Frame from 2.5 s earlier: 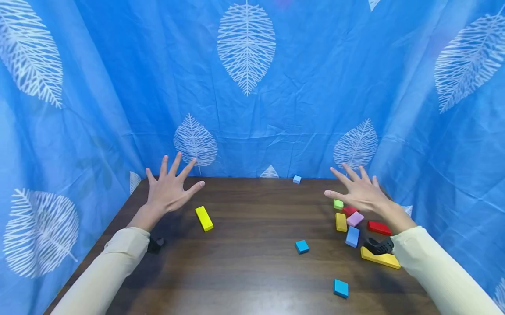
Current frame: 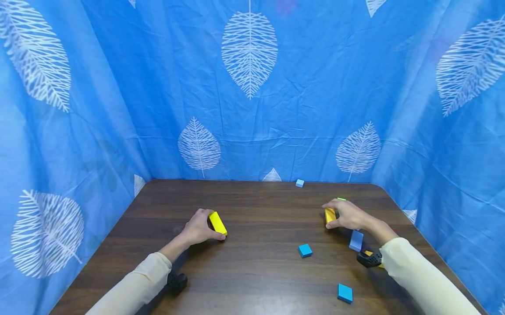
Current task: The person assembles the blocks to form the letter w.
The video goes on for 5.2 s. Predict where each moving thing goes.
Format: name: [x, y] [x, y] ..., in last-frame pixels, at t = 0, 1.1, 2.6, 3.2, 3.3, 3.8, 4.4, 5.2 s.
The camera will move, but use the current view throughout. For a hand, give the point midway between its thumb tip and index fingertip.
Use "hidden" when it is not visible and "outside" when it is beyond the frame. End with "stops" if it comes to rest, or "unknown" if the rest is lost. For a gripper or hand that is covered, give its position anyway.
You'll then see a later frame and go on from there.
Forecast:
bright yellow rectangular block: [218, 224] [230, 231] stops
short golden yellow block: [330, 216] [287, 206] [234, 210] [233, 211] [232, 211] [227, 211] [224, 212] [223, 213]
left hand: [219, 226] [232, 234] stops
right hand: [326, 217] [283, 209] [231, 212] [236, 211] [236, 210] [229, 211] stops

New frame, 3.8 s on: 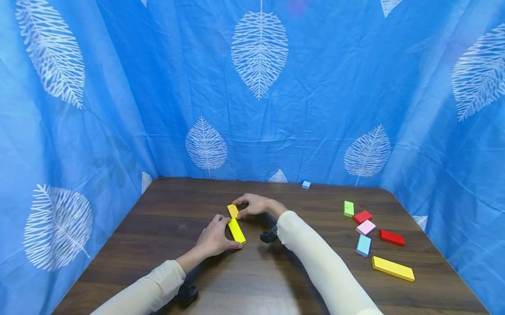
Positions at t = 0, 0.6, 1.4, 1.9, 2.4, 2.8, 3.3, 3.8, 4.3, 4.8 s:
teal square block: [311, 254] [311, 254] [311, 254] [311, 254] [311, 254] [311, 254] [311, 254] [311, 254] [309, 253] [297, 247]
left hand: [238, 234] [239, 233] [239, 232] [235, 219] [235, 223] stops
right hand: [235, 211] [232, 211] [232, 208] [254, 197] [279, 201] [289, 208] [304, 226] [313, 251] [313, 256] [303, 250]

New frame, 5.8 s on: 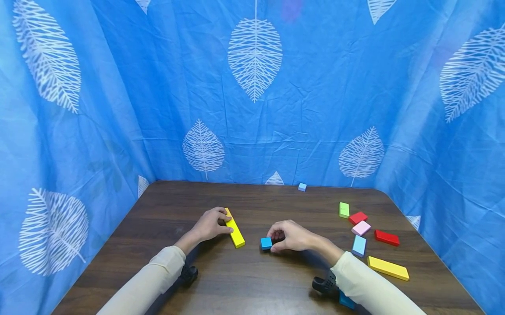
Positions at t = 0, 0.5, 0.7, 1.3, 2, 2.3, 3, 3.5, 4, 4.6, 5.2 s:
teal square block: [266, 243] [255, 247] [251, 248] stops
right hand: [271, 246] [259, 250] [256, 251] [254, 251] [253, 251] [252, 251] [261, 247] [287, 239] [316, 234] [345, 235] [356, 243]

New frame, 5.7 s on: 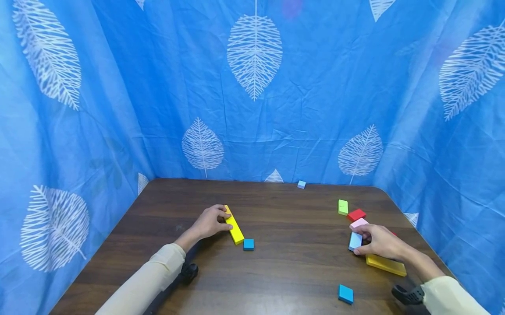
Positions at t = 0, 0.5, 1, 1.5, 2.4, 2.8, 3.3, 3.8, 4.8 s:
light blue rectangular block: [355, 242] [334, 230] [313, 226] [300, 226] [274, 226] [266, 228] [261, 230] stops
right hand: [356, 242] [333, 231] [314, 228] [300, 226] [273, 227] [265, 229] [260, 232] stops

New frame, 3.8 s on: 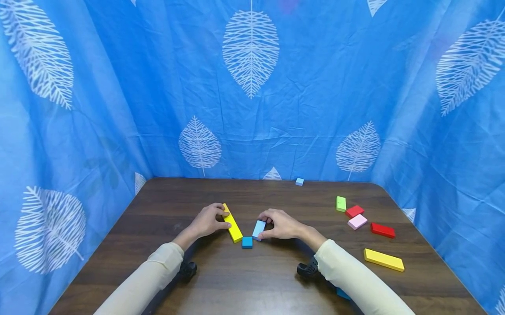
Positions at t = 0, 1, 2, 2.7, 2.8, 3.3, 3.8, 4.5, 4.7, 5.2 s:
lime green block: [341, 203] [341, 203] [341, 203] [341, 203] [341, 203] [341, 203] [341, 203] [332, 201] [326, 202] [316, 203]
right hand: [259, 229] [259, 231] [291, 214] [323, 200] [326, 199] [342, 203] [343, 205] [333, 202] [327, 203] [317, 203]

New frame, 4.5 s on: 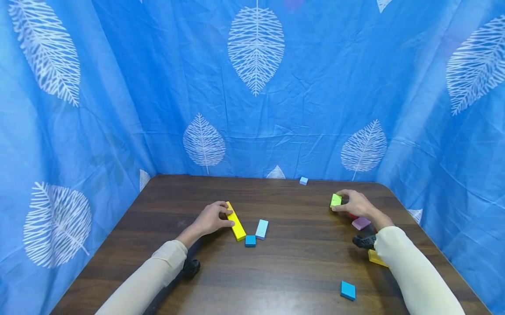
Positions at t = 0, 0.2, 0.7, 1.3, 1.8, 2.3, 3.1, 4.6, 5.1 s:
lime green block: [336, 200] [331, 202] [320, 202] [305, 203] [294, 204] [284, 205] [269, 210] stops
left hand: [234, 219] [234, 219] [234, 220] [234, 219] [234, 219] [234, 219] [233, 219] [234, 220] [252, 215]
right hand: [337, 202] [332, 202] [321, 203] [305, 205] [294, 205] [284, 207] [269, 211] [270, 210] [288, 208]

